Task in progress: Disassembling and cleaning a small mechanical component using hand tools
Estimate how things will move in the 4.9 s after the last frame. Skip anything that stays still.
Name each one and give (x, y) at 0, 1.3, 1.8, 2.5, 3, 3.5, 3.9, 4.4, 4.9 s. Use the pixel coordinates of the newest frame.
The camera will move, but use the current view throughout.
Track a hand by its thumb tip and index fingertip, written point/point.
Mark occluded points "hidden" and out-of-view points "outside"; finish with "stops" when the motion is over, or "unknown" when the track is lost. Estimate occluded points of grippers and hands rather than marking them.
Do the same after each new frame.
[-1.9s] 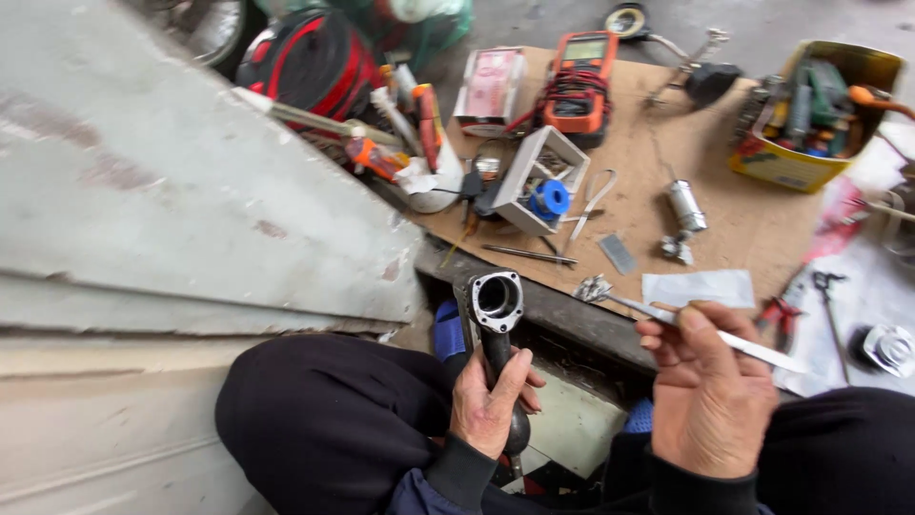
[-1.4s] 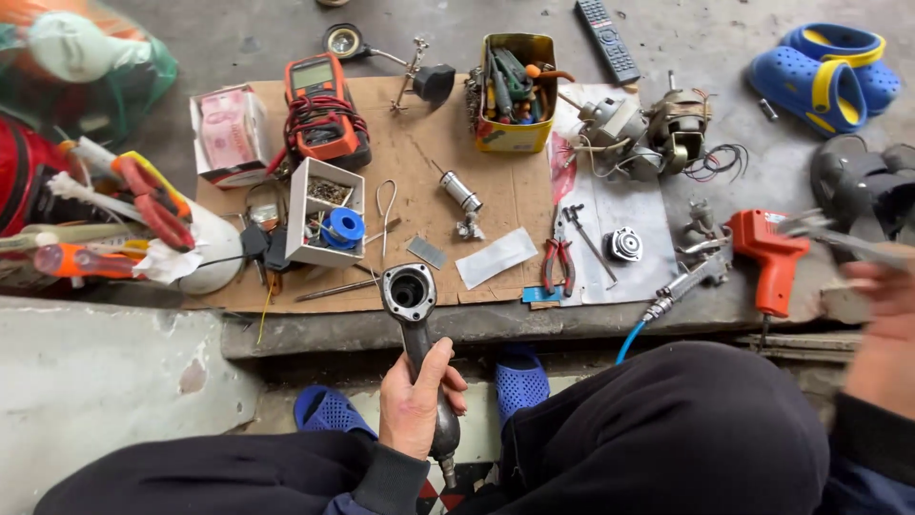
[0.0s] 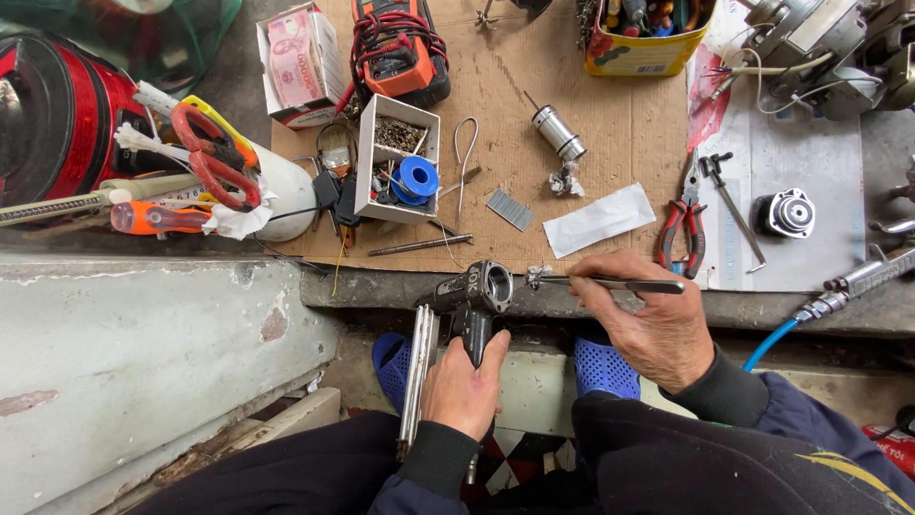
black pneumatic nail gun body: (460, 336) (464, 344) (469, 356) (474, 361) (477, 359) (471, 359) (446, 369) (439, 388) (431, 363)
long metal tweezers: (609, 283) (547, 299) (668, 253) (674, 257) (686, 260) (689, 263) (697, 262) (760, 198) (680, 241)
crumpled dirty tissue wad: (538, 276) (510, 299) (550, 258) (561, 261) (571, 260) (575, 265) (581, 266) (734, 195) (613, 236)
left hand: (501, 332)/(487, 369) (508, 339)/(496, 373) (502, 362)/(497, 364) (507, 364)/(507, 349) (511, 366)/(510, 351) (506, 359)/(500, 357) (433, 365)/(478, 347) (450, 395)/(468, 373) (453, 368)/(454, 342)
right hand: (577, 282)/(575, 276) (529, 303)/(527, 292) (639, 249)/(643, 241) (649, 250)/(653, 244) (661, 252)/(664, 249) (659, 256)/(658, 256) (664, 254)/(668, 248) (770, 220)/(764, 213) unknown

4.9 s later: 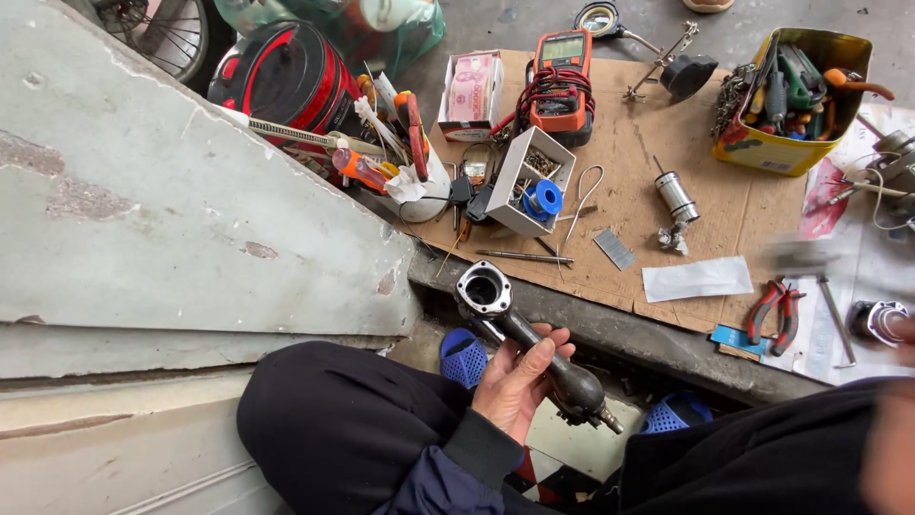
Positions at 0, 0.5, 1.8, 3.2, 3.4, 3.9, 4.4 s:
black pneumatic nail gun body: (525, 339) (485, 346) (492, 370) (506, 377) stops
long metal tweezers: (776, 302) (649, 305) (681, 321) (676, 322) (674, 322) stops
crumpled dirty tissue wad: (712, 283) (539, 268) (565, 283) stops
left hand: (546, 346)/(547, 330) (507, 352)/(507, 337) (526, 384)/(514, 362) (538, 395)/(528, 371) (534, 393)/(525, 369) (534, 393)/(526, 372) (540, 396)/(530, 375)

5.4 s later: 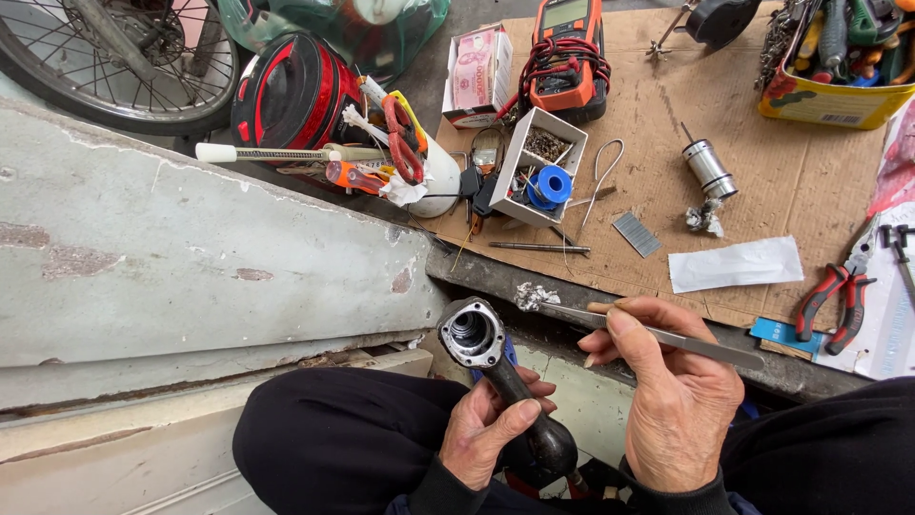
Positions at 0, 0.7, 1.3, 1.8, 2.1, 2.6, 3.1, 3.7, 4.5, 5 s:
black pneumatic nail gun body: (508, 383) (498, 346) (512, 335) (513, 343) (506, 345) (511, 344) (525, 352) (514, 341) (497, 334) (493, 334)
long metal tweezers: (652, 333) (686, 346) (714, 339) outside (861, 221) (706, 369) (675, 398) (620, 335) (655, 349) (619, 353)
crumpled dirty tissue wad: (535, 298) (590, 328) (631, 308) (798, 190) (775, 188) (602, 313) (576, 345) (564, 328) (570, 322) (547, 325)
left hand: (533, 405)/(533, 378) (540, 350)/(530, 342) (551, 346)/(539, 337) (549, 352)/(540, 349) (537, 339)/(535, 347) (548, 334)/(552, 329) (563, 352)/(570, 345) (550, 338)/(549, 330) (533, 329)/(532, 323) (530, 327)/(530, 320)
right hand: (618, 316)/(619, 314) (686, 336)/(691, 331) (721, 329)/(722, 329) (895, 200)/(905, 207) (833, 206)/(836, 202) (687, 363)/(684, 349) (651, 401)/(643, 394) (595, 336)/(587, 338) (606, 332)/(607, 325) (570, 331)/(580, 331)

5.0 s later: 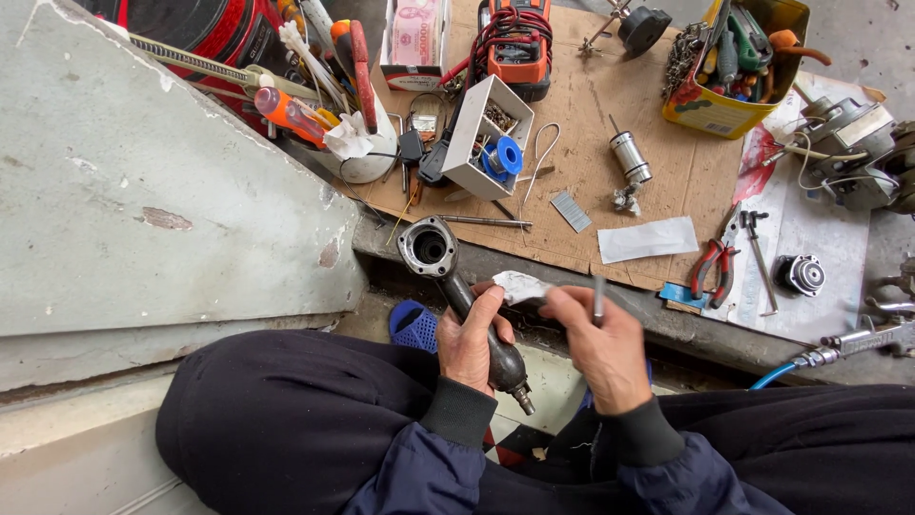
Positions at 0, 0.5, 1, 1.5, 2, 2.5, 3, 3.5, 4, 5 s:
black pneumatic nail gun body: (462, 300) (470, 304) (488, 313) (472, 310) (482, 313) (479, 310) stops
long metal tweezers: (598, 308) (594, 311) (589, 304) (610, 297) (580, 297) (685, 297) (620, 292) (613, 296) (604, 314) (581, 341)
crumpled dirty tissue wad: (522, 288) (523, 298) (534, 297) (519, 302) (525, 301) (520, 304) (524, 304) stops
left hand: (504, 291)/(498, 285) (510, 295)/(504, 289) (532, 306)/(521, 288) (511, 301)/(508, 294) (524, 306)/(520, 298) (514, 303)/(511, 293) (520, 305)/(511, 294) (527, 304)/(518, 293) (515, 296)/(507, 291) (514, 312)/(510, 297)
right hand: (553, 290)/(555, 291) (543, 304)/(548, 304) (546, 297)/(555, 289) (572, 284)/(563, 275) (531, 304)/(539, 293) (716, 241)/(654, 276) (612, 284)/(615, 279) (599, 290)/(607, 285) (582, 320)/(583, 312) (555, 331)/(554, 319)

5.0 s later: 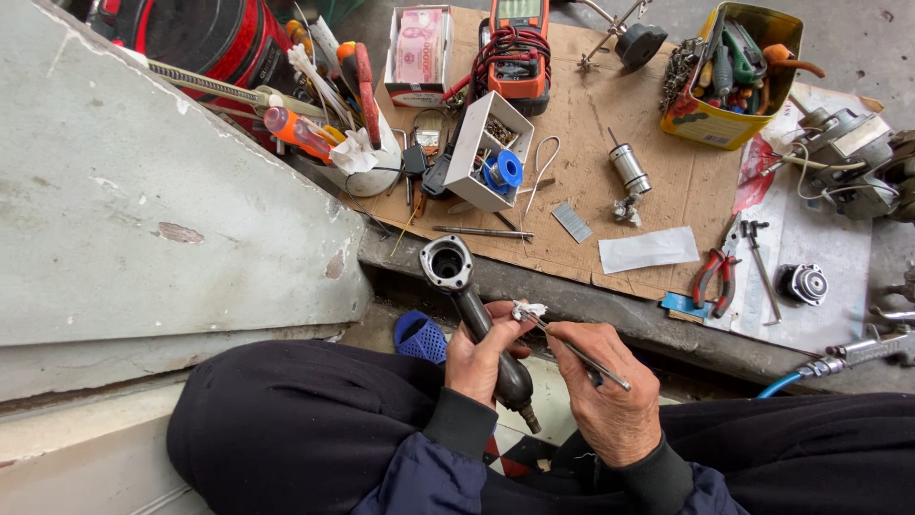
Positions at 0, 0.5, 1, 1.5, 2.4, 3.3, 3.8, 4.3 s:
black pneumatic nail gun body: (478, 320) (467, 323) (464, 324) (472, 325) (495, 327) (500, 334) stops
long metal tweezers: (579, 353) (572, 363) (578, 343) (610, 334) (515, 281) (524, 292) (530, 284) (543, 281)
left hand: (514, 324)/(511, 309) (509, 315)/(495, 311) (504, 312)/(490, 310) (511, 315)/(510, 305) (539, 332)/(525, 343) (538, 343)/(524, 349) (540, 346)/(526, 353) (546, 346)/(532, 350)
right hand: (553, 344)/(553, 332) (547, 359)/(545, 344) (556, 349)/(561, 334) (590, 331)/(591, 329) (493, 276)/(494, 277) (503, 273)/(502, 282) (505, 283)/(502, 280) (520, 283)/(518, 281)

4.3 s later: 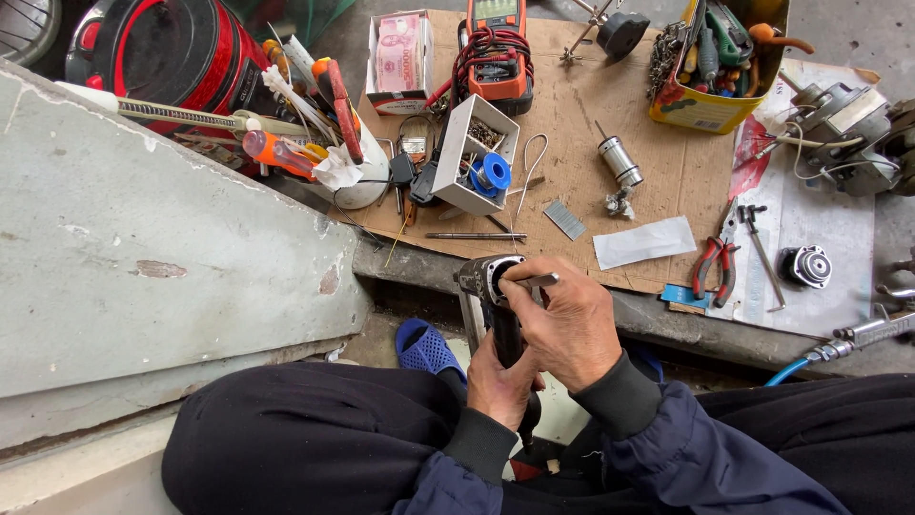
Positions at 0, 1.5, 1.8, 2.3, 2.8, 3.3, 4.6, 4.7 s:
long metal tweezers: (529, 282) (704, 248) (710, 203) (732, 178) (726, 193) (724, 185) stops
crumpled dirty tissue wad: hidden (612, 205) (639, 198) (649, 187) stops
left hand: (543, 345)/(530, 350) (527, 326)/(520, 336) (531, 322)/(525, 331) (538, 321)/(532, 329) (532, 314)/(529, 323) (510, 311)/(513, 324) (516, 324)/(530, 339) (507, 321)/(525, 336)
right hand: (510, 283)/(508, 282) (702, 242)/(712, 250) (712, 192)/(721, 197) (745, 163)/(737, 165) (764, 204)/(758, 210) (582, 228)/(571, 229) outside (909, 213)/(901, 192)

